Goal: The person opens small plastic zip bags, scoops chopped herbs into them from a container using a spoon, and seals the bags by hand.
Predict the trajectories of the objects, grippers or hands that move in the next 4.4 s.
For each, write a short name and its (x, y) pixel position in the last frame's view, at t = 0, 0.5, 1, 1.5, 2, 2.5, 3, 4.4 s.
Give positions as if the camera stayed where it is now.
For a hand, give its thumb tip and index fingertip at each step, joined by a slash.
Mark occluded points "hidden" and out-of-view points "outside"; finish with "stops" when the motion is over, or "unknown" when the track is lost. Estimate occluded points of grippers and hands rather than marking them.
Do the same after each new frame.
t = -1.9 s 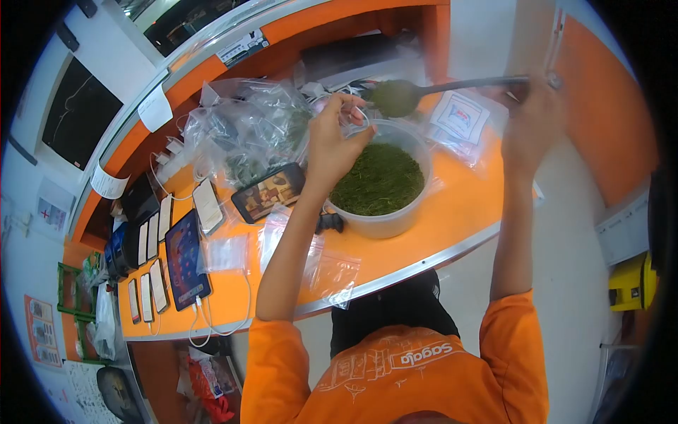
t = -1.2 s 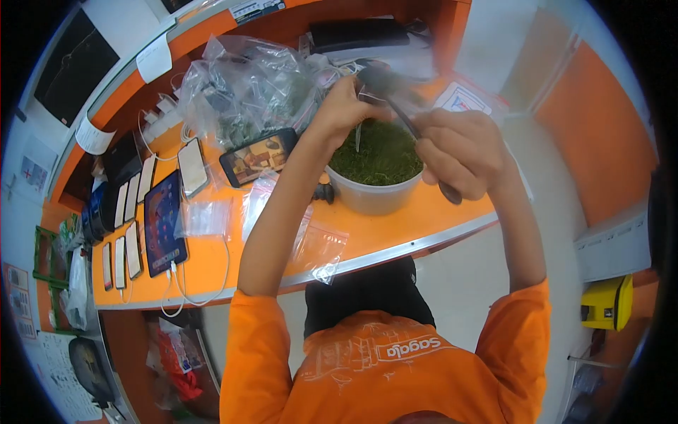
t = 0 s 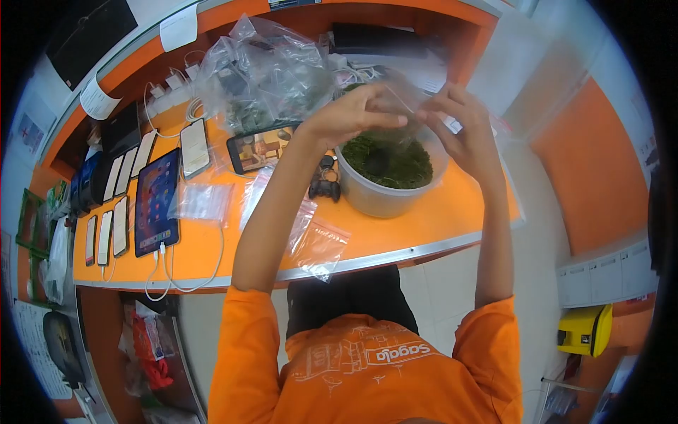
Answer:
small clear zip bag: (394, 121) (390, 119) (379, 117) (381, 111) (384, 101) (385, 103) (387, 114) hidden
left hand: (401, 117)/(408, 99) (386, 109)/(381, 107) (383, 105)/(379, 99) (380, 94)/(374, 94) (387, 85)/(383, 83) (393, 87)/(387, 83) (400, 97)/(395, 93) (263, 210)/(260, 209)
right hand: (422, 117)/(424, 110) (422, 108)/(423, 101) (409, 131)/(413, 134) (406, 124)/(411, 123) (406, 114)/(413, 117) (405, 106)/(412, 110) (402, 102)/(407, 104) (393, 172)/(393, 147)

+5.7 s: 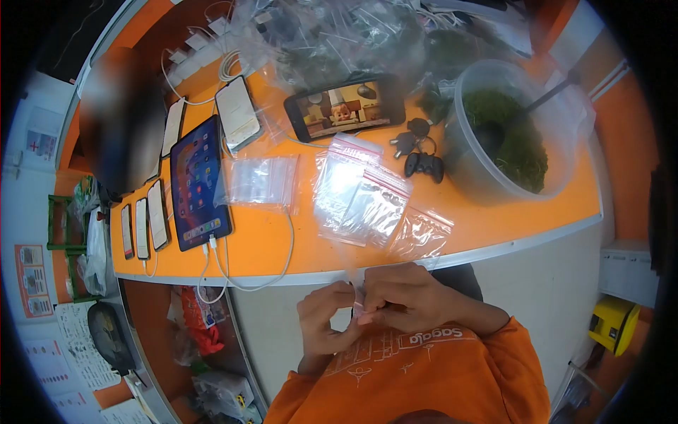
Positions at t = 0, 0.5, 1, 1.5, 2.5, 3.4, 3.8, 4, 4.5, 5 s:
long black spoon: (529, 109) (529, 109) (529, 109) (529, 109) (529, 109) (536, 102) (527, 150) (557, 164) (559, 142) (559, 151)
small clear zip bag: (357, 291) (325, 306) (291, 361) (366, 295) (447, 266) (420, 242) (455, 218) (470, 215) (462, 222) (437, 237)
left hand: (361, 309)/(355, 303) (308, 322)/(292, 313) (335, 331)/(307, 332) (363, 303)/(331, 308) (461, 250)/(450, 225) (442, 225)/(415, 211) (472, 217)/(464, 189) (489, 216)/(482, 188) (478, 220)/(472, 195) (461, 230)/(446, 207)
right hand: (366, 324)/(369, 312) (353, 331)/(367, 330) (331, 361)/(340, 353) (391, 291)/(396, 272) (460, 266)/(471, 245) (559, 74)/(550, 76) (558, 165)/(559, 149) (586, 165)/(578, 160) (600, 116)/(572, 134) (609, 132)/(578, 144)

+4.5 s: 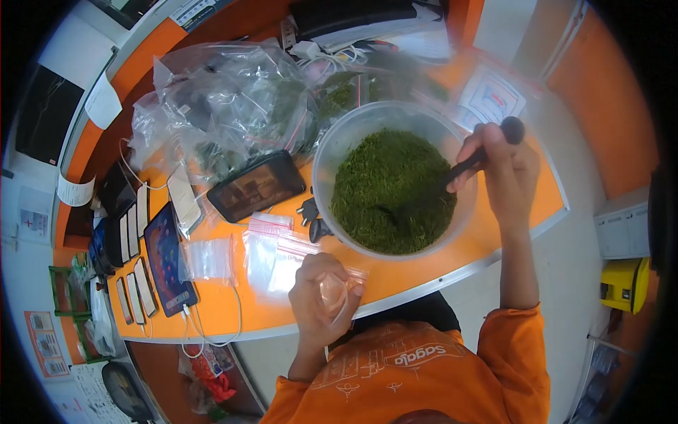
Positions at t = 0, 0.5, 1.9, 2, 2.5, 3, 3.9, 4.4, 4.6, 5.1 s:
long black spoon: (449, 176) (452, 189) (515, 147) (499, 168) (521, 110) (438, 132) stops
small clear zip bag: (334, 293) (302, 312) (387, 127) (386, 126) (372, 153) (378, 168) (400, 173) (399, 196) (392, 207) (369, 185)
left hand: (358, 284)/(337, 268) (331, 300)/(302, 288) (410, 143)/(382, 98) (409, 145)/(388, 100) (412, 158)/(403, 116) (379, 189)/(423, 142) (395, 181)/(400, 157) (373, 178)/(370, 176) (365, 182)/(360, 182) (347, 147)/(349, 146)
right hand: (494, 126)/(462, 162) (514, 142)/(473, 172) (603, 185)/(562, 154) (558, 228)/(546, 199) (622, 155)/(571, 125) (468, 161)/(473, 126) (454, 166)/(444, 156) (444, 153)/(438, 136) (436, 189)/(434, 169) (424, 188)/(434, 176)

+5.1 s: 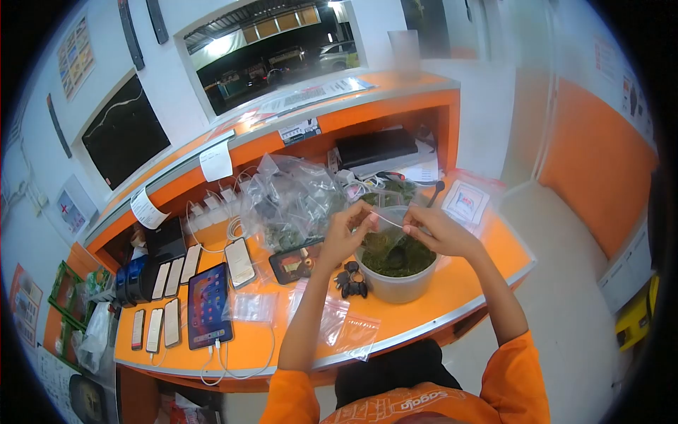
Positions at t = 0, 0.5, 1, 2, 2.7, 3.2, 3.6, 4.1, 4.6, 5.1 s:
small clear zip bag: (383, 234) (387, 231) (384, 235) (387, 237) (388, 241) (387, 246) (385, 240) (364, 182) hidden hidden
left hand: (374, 217)/(375, 219) (380, 216)/(377, 215) (381, 220)/(380, 216) (385, 220)/(383, 218) (386, 229)/(384, 225) (389, 234)/(387, 229) (385, 232)/(379, 226) (369, 163)/(364, 159) (321, 312)/(310, 302) (291, 297)/(292, 288)
right hand: (407, 231)/(412, 228) (410, 233)/(413, 231) (401, 235)/(406, 230) (396, 227)/(403, 225) (401, 239)/(406, 238) (399, 246)/(407, 246) (403, 247)/(407, 238) (407, 255)/(398, 241) (401, 247)/(389, 235) (391, 256)/(384, 235)

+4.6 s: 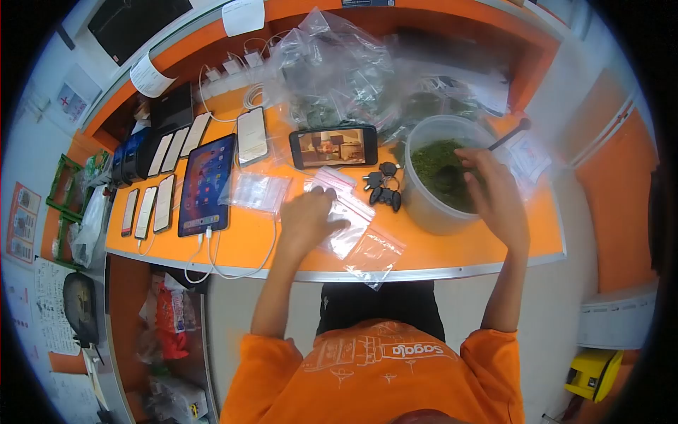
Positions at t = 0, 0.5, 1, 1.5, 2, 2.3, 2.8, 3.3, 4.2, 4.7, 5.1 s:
long black spoon: (488, 149) (488, 149) (488, 149) (488, 149) (488, 149) (488, 149) (488, 149) (488, 149) (489, 152) (458, 187) (481, 195)
small clear zip bag: (334, 201) (325, 193) (335, 202) (348, 220) (356, 231) (367, 228) (360, 231) (367, 245) (394, 249) (409, 226) (417, 223)
left hand: (341, 217)/(330, 202) (309, 190)/(313, 180) (324, 212)/(333, 207) (369, 242)/(361, 227) (361, 253)/(360, 251) (363, 247)/(357, 250) (357, 227)/(347, 237) (352, 229)/(353, 252) (418, 247)/(403, 218) (427, 234)/(418, 205) (436, 233)/(424, 205)
right hand: (472, 175)/(463, 154) (463, 184)/(468, 153) (370, 222)/(367, 208) (369, 233)/(375, 230) (365, 250)/(374, 247) (369, 258)/(381, 253) (373, 269)/(385, 266) (380, 244)/(393, 236) (513, 137)/(510, 143) (471, 187)/(474, 177) (502, 181)/(501, 179)

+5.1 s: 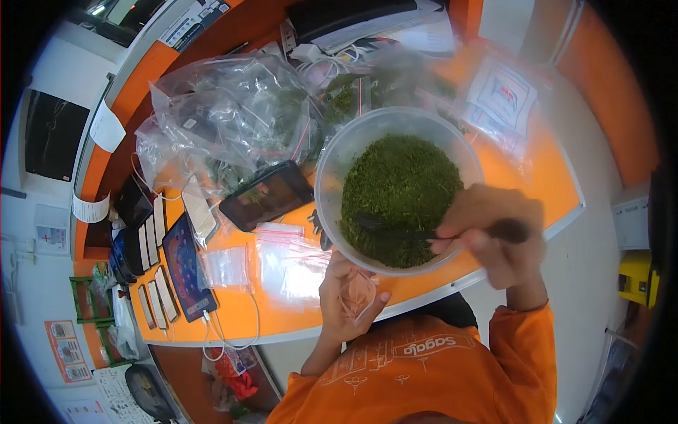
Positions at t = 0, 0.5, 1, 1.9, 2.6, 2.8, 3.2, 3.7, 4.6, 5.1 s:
long black spoon: (434, 234) (451, 206) (480, 171) (513, 193) (461, 206) (537, 165) (430, 171) stops
small clear zip bag: (358, 294) (331, 312) (287, 286) (372, 147) (365, 170) (365, 174) (369, 188) (401, 192) (382, 192) (364, 206)
left hand: (390, 290)/(363, 265) (362, 303)/(332, 281) (324, 267)/(280, 243) (419, 165)/(385, 110) (403, 184)/(399, 133) (398, 181)/(393, 128) (385, 201)/(408, 140) (410, 226)/(414, 153) (350, 202)/(346, 196) (330, 203)/(321, 195)
right hand: (451, 238)/(450, 231) (498, 187)/(467, 198) (536, 157)/(506, 165) (549, 260)/(563, 244) (491, 320)/(487, 309) (596, 217)/(579, 187) (519, 185)/(552, 145) (455, 187)/(449, 180) (425, 171)/(433, 164) (404, 209)/(406, 193)

